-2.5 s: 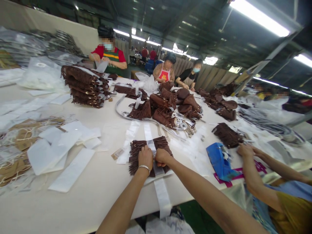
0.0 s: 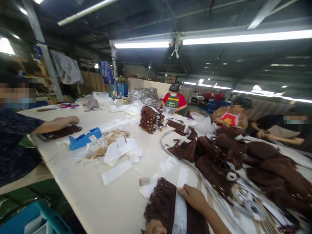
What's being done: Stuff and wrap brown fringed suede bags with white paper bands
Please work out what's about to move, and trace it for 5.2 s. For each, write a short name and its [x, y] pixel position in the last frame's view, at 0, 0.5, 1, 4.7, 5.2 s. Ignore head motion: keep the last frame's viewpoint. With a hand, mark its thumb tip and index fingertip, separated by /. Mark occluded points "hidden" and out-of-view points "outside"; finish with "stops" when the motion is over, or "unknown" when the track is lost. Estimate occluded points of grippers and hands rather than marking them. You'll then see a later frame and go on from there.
brown fringed bag with white paper band: [175, 211] [175, 204] [166, 171] [139, 139] [139, 139]
brown fringed suede bag: [214, 151] [214, 151] [214, 151] [227, 140] [244, 212]
left hand: [171, 229]/[170, 214] [160, 200]/[157, 197] unknown
right hand: [181, 187]/[184, 193] [182, 193]/[187, 197] [175, 158]/[169, 159] [249, 130]/[244, 124] [233, 163]/[224, 158]

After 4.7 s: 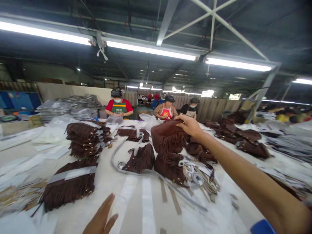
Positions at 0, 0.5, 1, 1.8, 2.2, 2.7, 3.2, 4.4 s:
brown fringed suede bag: [169, 138] [201, 222] outside outside outside [213, 206] [193, 156] [198, 165]
brown fringed suede bag with coiled straps: [170, 168] [170, 168] [170, 168] [170, 168] [170, 168] [170, 168] [146, 192] outside
left hand: [117, 209]/[116, 189] outside/[150, 189] outside outside outside outside [138, 187]/[135, 187] outside
right hand: [179, 125]/[175, 120] [179, 173]/[171, 166] outside/[132, 224] outside outside [206, 160]/[197, 152] [193, 164]/[194, 162] [150, 218]/[143, 213]

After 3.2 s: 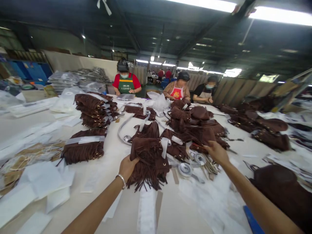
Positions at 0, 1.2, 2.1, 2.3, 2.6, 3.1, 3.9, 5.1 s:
brown fringed suede bag with coiled straps: [148, 162] [139, 215] [142, 221] [141, 223] outside [138, 232] [146, 225] [148, 224]
left hand: [140, 157]/[138, 157] outside [123, 225]/[126, 211] [127, 232]/[127, 222] outside/[125, 225] outside outside/[143, 233] [125, 233]/outside
right hand: [200, 144]/[201, 143] [149, 182]/[144, 178] [171, 226]/[163, 210] [171, 230]/[163, 212] outside/[149, 216] [159, 229]/[150, 220] [158, 200]/[154, 194] outside

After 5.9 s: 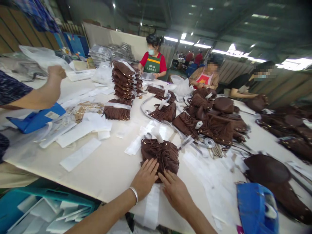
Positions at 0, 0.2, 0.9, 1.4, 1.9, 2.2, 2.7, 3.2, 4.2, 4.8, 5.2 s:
brown fringed suede bag with coiled straps: [160, 158] [160, 157] [160, 155] [160, 158] [159, 158] [160, 157] [159, 158] [160, 158] [160, 160] [163, 158] [165, 163]
left hand: [158, 174]/[161, 163] [158, 174]/[160, 163] [156, 176]/[157, 166] [144, 162]/[148, 157] [139, 165]/[139, 165] [142, 165]/[149, 156] [136, 162]/[143, 154] [137, 161]/[143, 155] [143, 159]/[145, 157] [161, 168]/[168, 159] [155, 172]/[164, 161]
right hand: [165, 179]/[160, 171] [177, 154]/[181, 142] [140, 137]/[144, 138] [145, 134]/[149, 140] [152, 132]/[155, 137] [152, 132]/[155, 136] [150, 130]/[154, 131] [173, 169]/[182, 161] [173, 175]/[169, 168] [173, 180]/[168, 172] [188, 174]/[184, 167]

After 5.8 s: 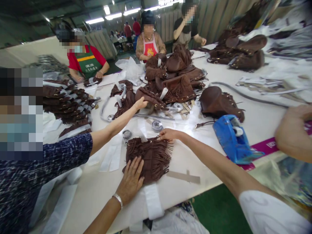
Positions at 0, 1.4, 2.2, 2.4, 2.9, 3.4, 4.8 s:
brown fringed suede bag with coiled straps: [148, 159] [146, 161] [143, 154] [142, 155] [147, 154] [150, 152] [146, 155]
left hand: [141, 176]/[144, 163] [164, 140]/[160, 135] [154, 125]/[150, 130] [155, 126]/[150, 131] [152, 122]/[149, 129] [159, 140]/[158, 133] [156, 154]/[157, 149]
right hand: [156, 140]/[160, 139] [162, 171]/[159, 159] [164, 174]/[161, 168] [165, 169]/[167, 155] [165, 159]/[163, 160] [166, 158]/[164, 149] [172, 141]/[167, 138]

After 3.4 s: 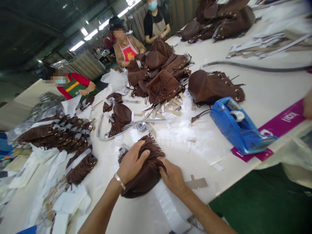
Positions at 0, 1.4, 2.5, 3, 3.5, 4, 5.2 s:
brown fringed suede bag with coiled straps: [141, 168] [137, 174] [137, 174] [137, 173] [136, 177] [136, 174] [133, 180]
left hand: [147, 152]/[146, 143] [146, 169]/[149, 162] [146, 170]/[148, 164] [145, 172]/[146, 165] [130, 190]/[129, 178] [125, 191]/[123, 179] [126, 197]/[131, 191]
right hand: [162, 168]/[158, 158] [165, 147]/[159, 145] [158, 164]/[159, 158] [160, 172]/[158, 170] [151, 173]/[153, 166] [155, 172]/[156, 172] [151, 182]/[148, 171]

